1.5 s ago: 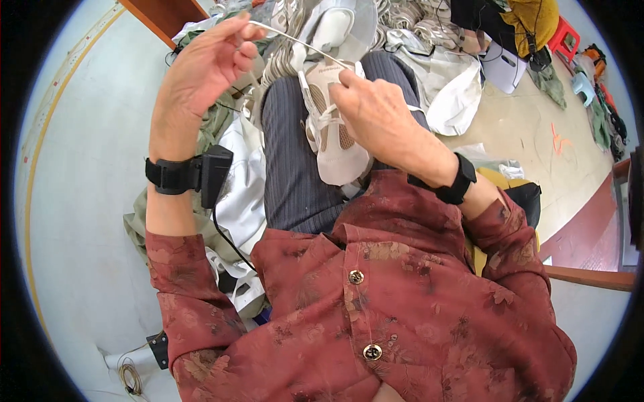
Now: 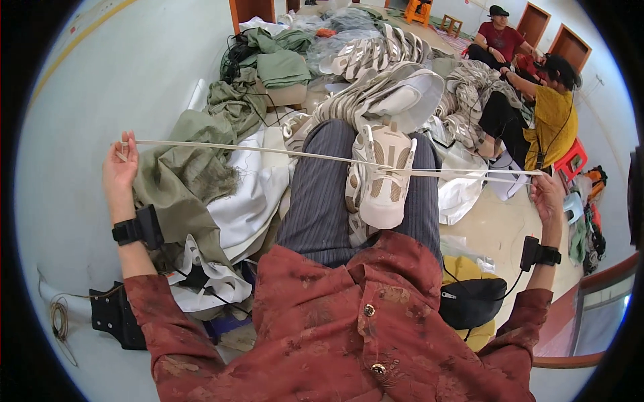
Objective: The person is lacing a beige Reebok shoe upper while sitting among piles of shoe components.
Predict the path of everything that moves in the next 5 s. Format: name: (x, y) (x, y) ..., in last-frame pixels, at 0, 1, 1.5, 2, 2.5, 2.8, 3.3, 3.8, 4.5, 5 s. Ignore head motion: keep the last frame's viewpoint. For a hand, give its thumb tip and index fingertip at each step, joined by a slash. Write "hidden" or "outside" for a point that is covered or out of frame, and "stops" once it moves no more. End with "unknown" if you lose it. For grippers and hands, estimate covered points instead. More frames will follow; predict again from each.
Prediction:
left hand: (115, 144)/(118, 142) (78, 198)/(78, 189) (284, 145)/(286, 148) (355, 165)/(358, 172) (384, 177)/(390, 184) (382, 177)/(389, 185) (405, 214)/(404, 227) (357, 168)/(355, 175) stops
right hand: (538, 171)/(532, 173) (556, 213)/(553, 205) (492, 192)/(487, 181) (435, 155)/(429, 142) (426, 165)/(414, 166) (410, 200)/(402, 201) (416, 195)/(405, 197) (407, 184)/(404, 186) (409, 180)/(408, 186) (409, 175)/(409, 178)

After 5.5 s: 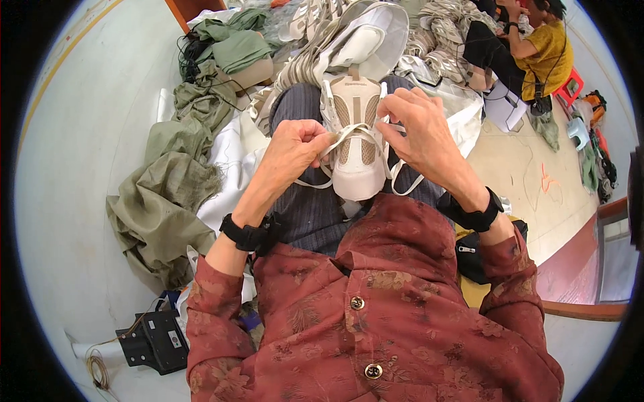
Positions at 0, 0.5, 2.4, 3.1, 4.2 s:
beige Reebok shoe upper: (355, 139) (355, 140) (353, 153) (346, 155) (347, 152)
flat cream shoelace: (354, 130) (354, 128) (356, 146) (348, 148) (349, 145)
left hand: (334, 134)/(332, 146) (334, 127)/(330, 141) (323, 132)/(331, 128) (320, 130)/(315, 130) (325, 122)/(319, 121)
right hand: (386, 123)/(387, 119) (385, 118)/(377, 113) (362, 127)/(363, 129) (343, 138)/(353, 137) (349, 135)/(351, 136)

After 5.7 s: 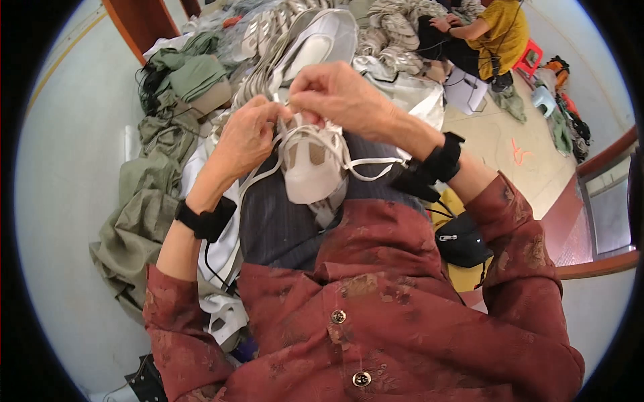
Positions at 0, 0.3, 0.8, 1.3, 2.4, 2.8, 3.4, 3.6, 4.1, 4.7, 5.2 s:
beige Reebok shoe upper: (310, 151) (316, 155) (325, 175) (323, 154) (309, 155) (314, 151) (316, 153) (315, 157) (318, 167) stops
flat cream shoelace: (310, 134) (313, 143) (300, 167) (320, 144) hidden hidden (296, 157) (304, 154) (307, 162) (307, 156) (312, 154)
left hand: (272, 126)/(280, 119) (277, 144)/(286, 124) (286, 157)/(290, 138) (318, 118)/(314, 131) unknown
right hand: (294, 105)/(295, 112) (304, 133)/(301, 136) (310, 151)/(307, 148) (312, 98)/(310, 98) (309, 124)/(305, 125) (315, 118)/(311, 121) (335, 148)/(340, 143) (340, 153)/(344, 150) (341, 167)/(349, 165) (337, 141)/(339, 136) (337, 142)/(337, 134)

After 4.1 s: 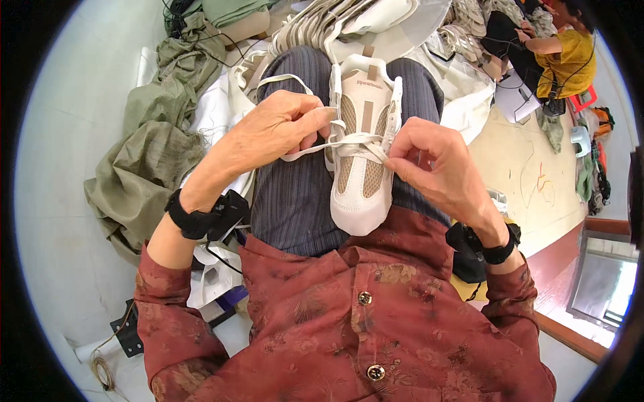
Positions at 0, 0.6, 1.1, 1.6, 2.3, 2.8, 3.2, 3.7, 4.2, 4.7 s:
beige Reebok shoe upper: (362, 147) (362, 147) (362, 147) (361, 137) (362, 134) (361, 133) (360, 131) stops
flat cream shoelace: (356, 143) (359, 137) (367, 138) (363, 132) (361, 134) (355, 132) (349, 103) (342, 95) (351, 104) (359, 109)
left hand: (328, 108)/(322, 135) (318, 107)/(305, 122) (341, 146)/(344, 134) (329, 124)/(326, 116) (323, 126)/(318, 127) (277, 69)/(272, 69) (284, 110)/(297, 91) (330, 162)/(340, 130) (339, 139)/(340, 130) (342, 153)/(342, 141)
right hand: (395, 161)/(403, 161) (400, 131)/(403, 125) (401, 135)/(401, 122) (400, 131)/(393, 120) (397, 137)/(393, 127) (396, 125)/(389, 120) (380, 121)/(375, 107) (345, 85)/(349, 88) (348, 73)/(349, 81) (341, 83)/(340, 89)

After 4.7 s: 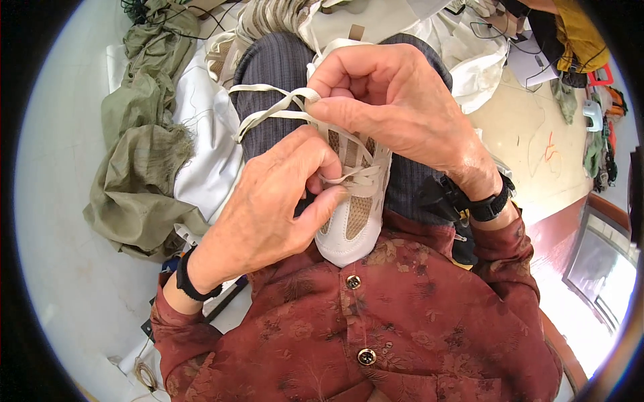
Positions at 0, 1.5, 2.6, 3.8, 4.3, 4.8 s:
flat cream shoelace: (346, 137) (338, 125) (345, 133) (339, 111) (348, 164) (352, 161)
left hand: (329, 186)/(327, 178) (319, 160)/(322, 151) (312, 146)/(327, 131) (338, 129)/(345, 108) (328, 99)/(338, 118) (330, 101)/(342, 120)
right hand: (320, 109)/(321, 111) (339, 63)/(340, 63) (341, 59)/(336, 61) (357, 8)/(353, 9) (393, 178)/(393, 159) (391, 158)/(397, 153)

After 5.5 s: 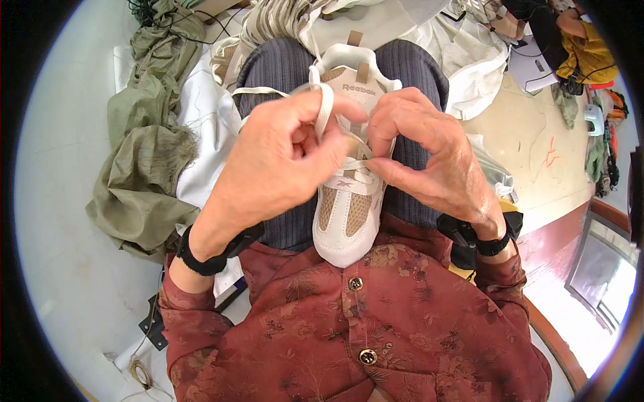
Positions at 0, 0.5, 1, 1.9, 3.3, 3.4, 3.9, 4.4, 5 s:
flat cream shoelace: (353, 164) (352, 161) (348, 161) (338, 153) (339, 142) (342, 141) (334, 137) (334, 133) (346, 174)
left hand: (350, 132)/(354, 124) (335, 145)/(322, 138) (339, 138)/(316, 146) (160, 52)/(201, 26) (79, 212)/(77, 202) (79, 214)/(78, 206) (70, 268)/(68, 263) (67, 272)/(66, 264) (278, 161)/(256, 57)
right hand: (383, 157)/(391, 150) (380, 157)/(389, 144) (382, 154)/(384, 145) (511, 72)/(477, 64) (532, 157)/(529, 153) (506, 127)/(497, 123) (397, 152)/(388, 158) (396, 152)/(392, 163) (395, 138)/(397, 127)

